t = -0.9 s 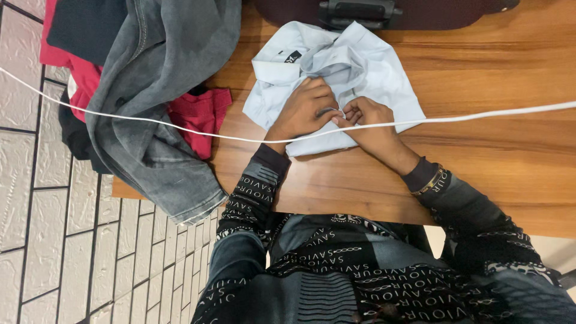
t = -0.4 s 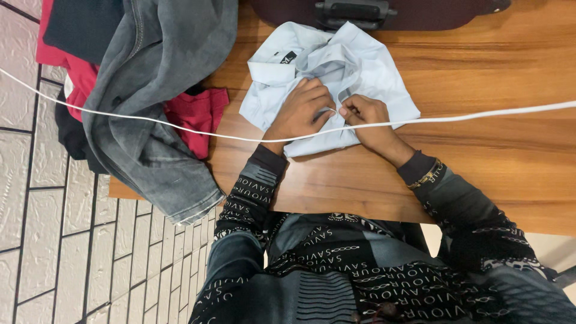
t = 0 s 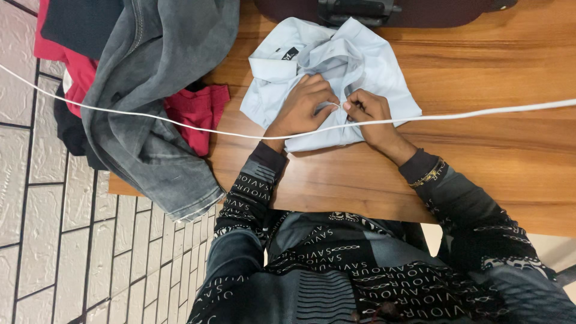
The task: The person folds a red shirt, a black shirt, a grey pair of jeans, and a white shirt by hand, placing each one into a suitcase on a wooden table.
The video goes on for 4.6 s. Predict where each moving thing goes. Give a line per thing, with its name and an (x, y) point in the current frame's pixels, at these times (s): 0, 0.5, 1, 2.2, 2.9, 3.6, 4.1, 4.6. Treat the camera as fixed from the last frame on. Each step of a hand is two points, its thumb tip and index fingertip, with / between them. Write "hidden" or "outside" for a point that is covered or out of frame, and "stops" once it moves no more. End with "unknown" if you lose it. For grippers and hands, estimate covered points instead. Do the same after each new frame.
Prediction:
pale blue-white collared shirt: (330, 85) (330, 86) (331, 83) (336, 96) (333, 94) (331, 93) (333, 89) (337, 89)
left hand: (335, 111)/(334, 106) (326, 111)/(330, 106) (339, 125)/(339, 116) (331, 101)/(337, 87) (339, 105)/(339, 96) (336, 106)/(337, 101) (325, 114)/(335, 108) (349, 126)/(344, 119)
right hand: (344, 104)/(348, 109) (345, 102)/(350, 107) (350, 93)/(352, 97) (329, 110)/(345, 99) (348, 101)/(347, 101) (344, 101)/(343, 101) (360, 84)/(362, 83) (372, 72)/(374, 72)

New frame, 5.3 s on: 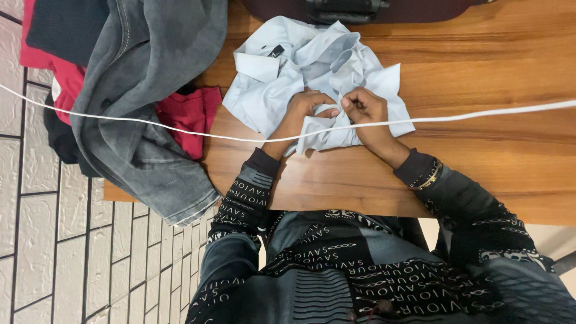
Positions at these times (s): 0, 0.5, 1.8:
left hand: (339, 114)/(335, 107) (339, 113)/(336, 106) (333, 103)/(331, 100)

